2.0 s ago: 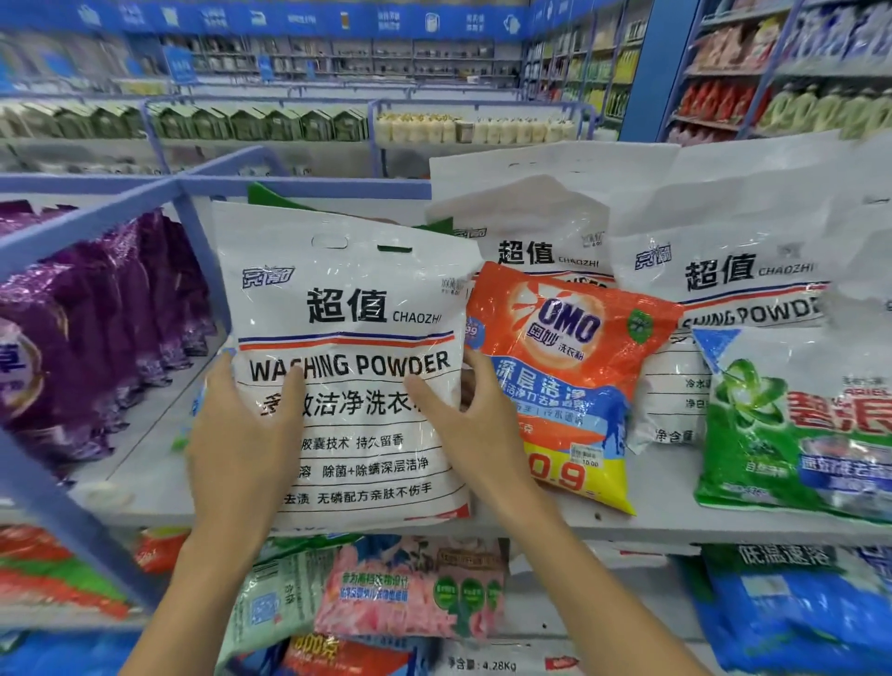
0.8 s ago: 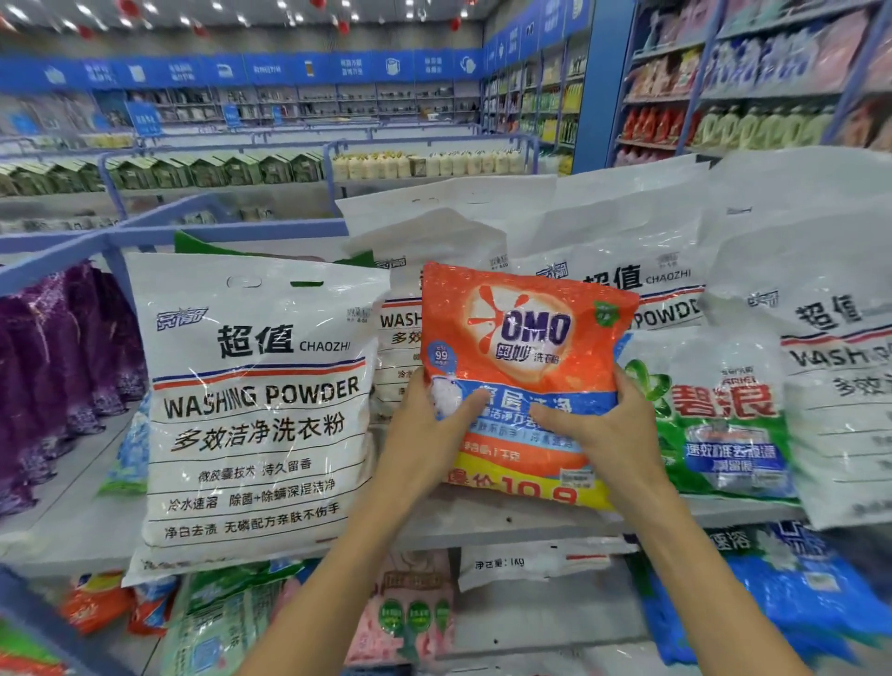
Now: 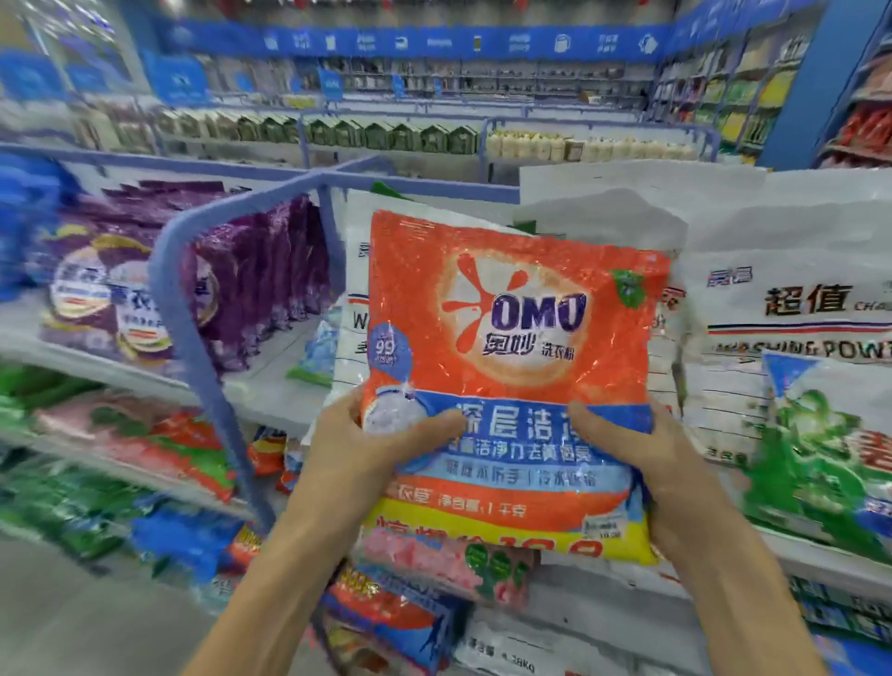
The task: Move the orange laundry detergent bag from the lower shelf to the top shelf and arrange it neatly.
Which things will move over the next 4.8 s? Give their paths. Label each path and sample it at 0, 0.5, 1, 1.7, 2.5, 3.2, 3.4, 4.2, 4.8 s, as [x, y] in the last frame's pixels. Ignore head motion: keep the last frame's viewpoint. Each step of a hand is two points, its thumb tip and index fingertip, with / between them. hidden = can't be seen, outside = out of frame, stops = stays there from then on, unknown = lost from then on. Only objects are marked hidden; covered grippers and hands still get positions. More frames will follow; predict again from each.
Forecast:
orange OMO detergent bag: [511, 387] outside outside outside outside outside outside outside outside
left hand: [474, 444]/[435, 403] outside outside outside outside outside outside outside outside
right hand: [581, 436]/[564, 406] outside/[15, 415] outside outside outside outside outside outside outside

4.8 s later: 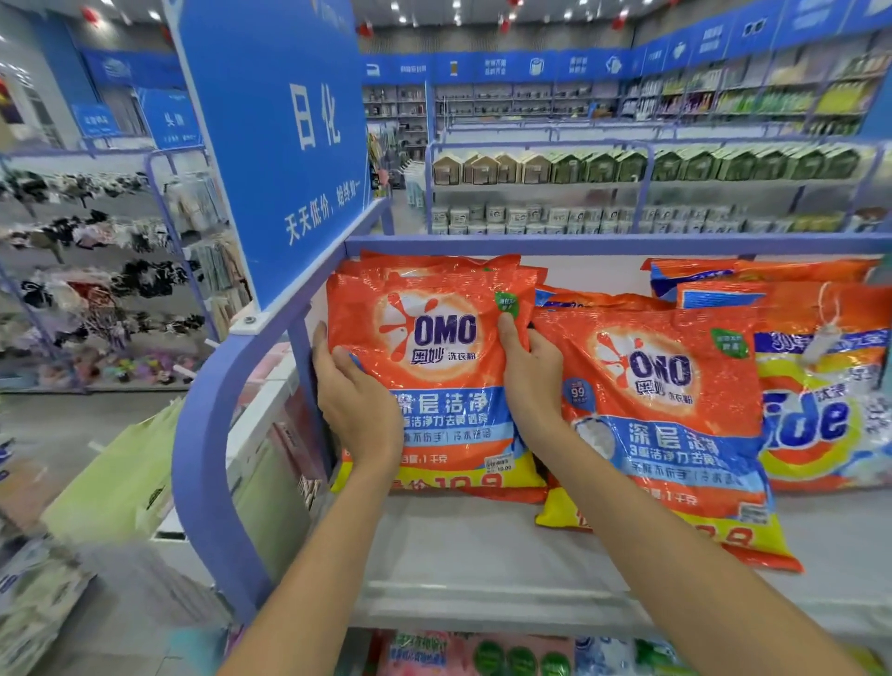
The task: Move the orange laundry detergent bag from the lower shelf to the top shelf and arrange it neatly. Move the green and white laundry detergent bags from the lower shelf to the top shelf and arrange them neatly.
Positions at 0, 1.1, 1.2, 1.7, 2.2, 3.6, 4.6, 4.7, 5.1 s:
pair of orange OMO detergent bags: [658, 425] [658, 425] [658, 425] [679, 464] [565, 433] [432, 439] stops
left hand: [333, 343]/[325, 322] [513, 443]/[466, 386] [596, 445]/[553, 407] [653, 468]/[618, 458] [512, 411]/[494, 400] [447, 511]/[350, 421] [414, 609]/[341, 522] [421, 667]/[362, 574] outside
right hand: [505, 310]/[498, 351] [658, 429]/[676, 390] [707, 433]/[750, 405] [742, 444]/[748, 457] [640, 434]/[619, 424] [467, 586]/[493, 468] [509, 600]/[540, 520] [532, 658]/[548, 567] outside

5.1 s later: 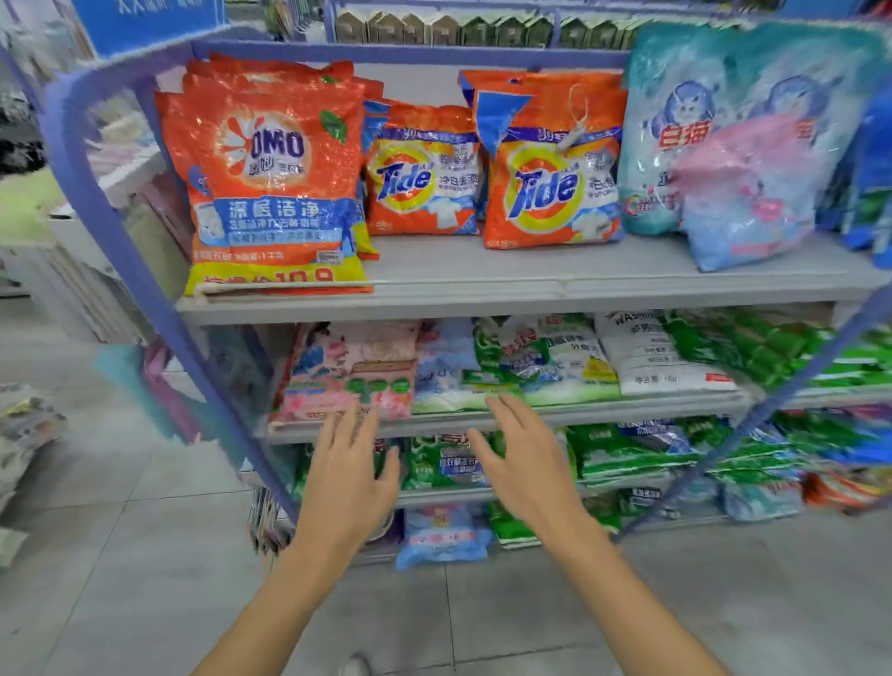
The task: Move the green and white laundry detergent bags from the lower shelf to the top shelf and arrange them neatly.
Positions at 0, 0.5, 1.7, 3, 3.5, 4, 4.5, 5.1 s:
green and white Ariel detergent bag: [513, 348] [513, 348] [520, 367] outside outside outside outside outside
left hand: [392, 449]/[371, 405] [475, 426]/[454, 394] [497, 385]/[495, 381] outside outside outside outside outside
right hand: [472, 426]/[491, 387] [550, 422]/[566, 413] [533, 383]/[531, 378] outside outside outside outside outside

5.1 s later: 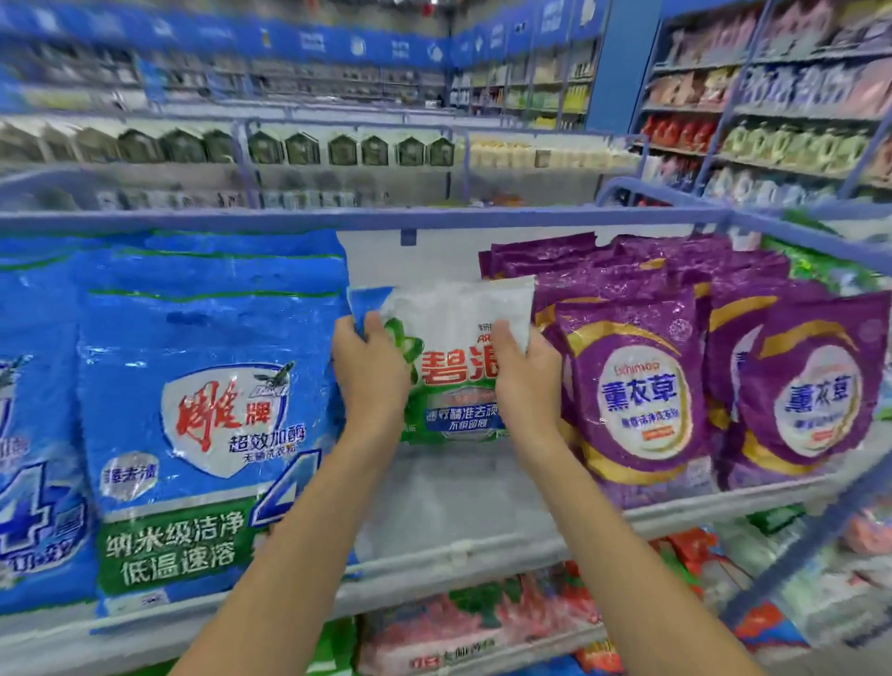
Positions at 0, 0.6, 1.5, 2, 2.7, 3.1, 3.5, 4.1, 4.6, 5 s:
left hand: [367, 318]/[379, 337] [360, 302]/[374, 317] [407, 420]/[377, 381] [458, 451]/[404, 403] outside/[800, 647] outside outside outside outside outside
right hand: [501, 323]/[482, 326] [449, 344]/[482, 330] [457, 407]/[503, 352] [480, 437]/[494, 384] outside outside outside outside outside outside

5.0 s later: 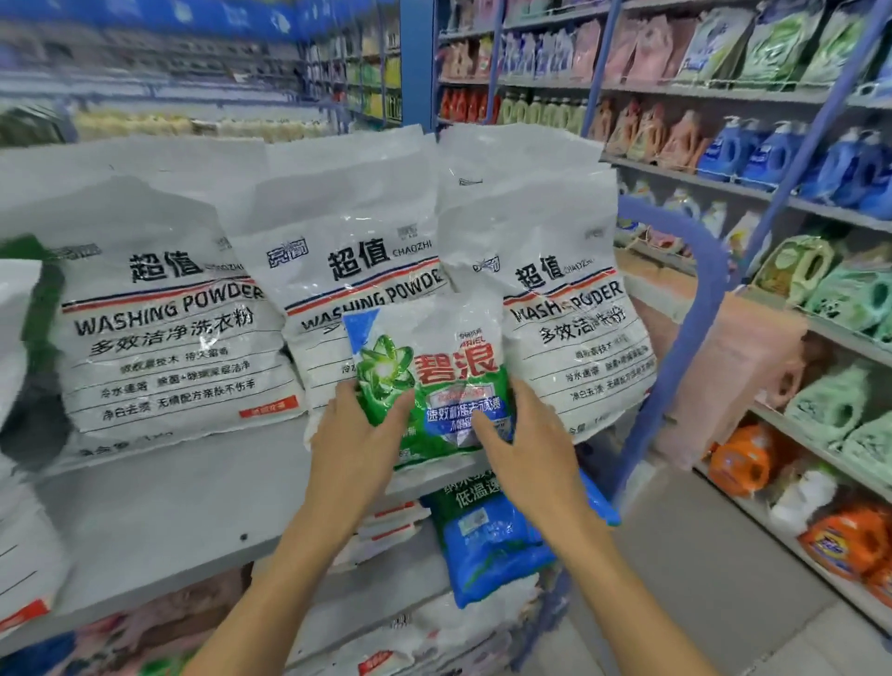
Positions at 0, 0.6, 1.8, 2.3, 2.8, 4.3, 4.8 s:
green and white Ariel detergent bag: [432, 376] [402, 410] hidden hidden hidden hidden hidden
left hand: [413, 390]/[381, 385] [361, 425]/[358, 433] unknown
right hand: [475, 411]/[497, 380] [444, 382]/[434, 379] unknown

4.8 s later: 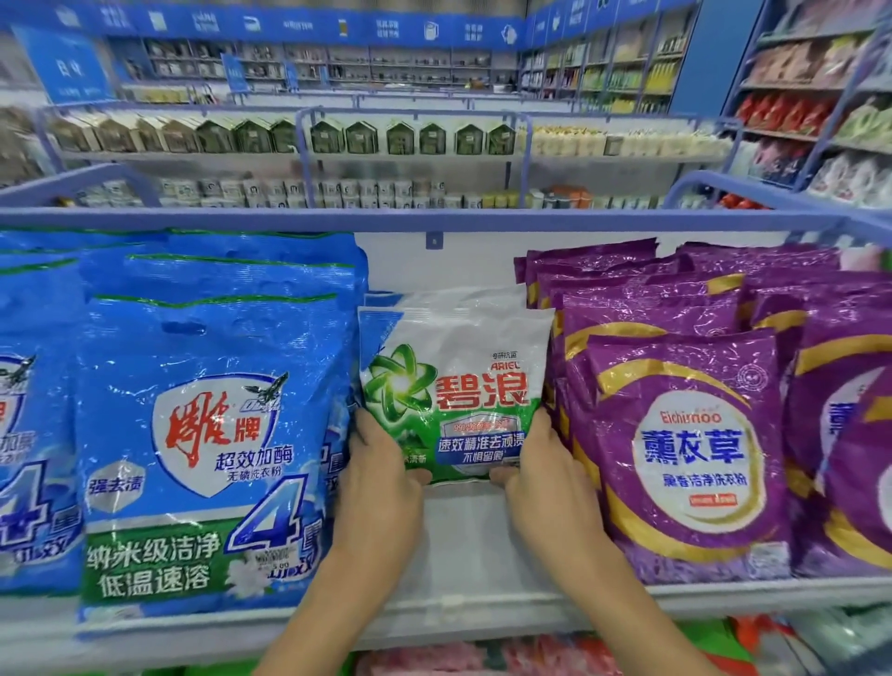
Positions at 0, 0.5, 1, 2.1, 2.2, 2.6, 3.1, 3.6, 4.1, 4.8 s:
green and white Ariel detergent bag: [456, 393] [468, 397] [475, 460] hidden hidden hidden hidden hidden hidden hidden
left hand: [425, 476]/[378, 419] [435, 483]/[391, 457] outside/[388, 593] outside outside outside outside outside outside outside
right hand: [496, 468]/[525, 418] [501, 479]/[538, 405] [574, 649]/[578, 544] outside outside outside outside outside outside outside

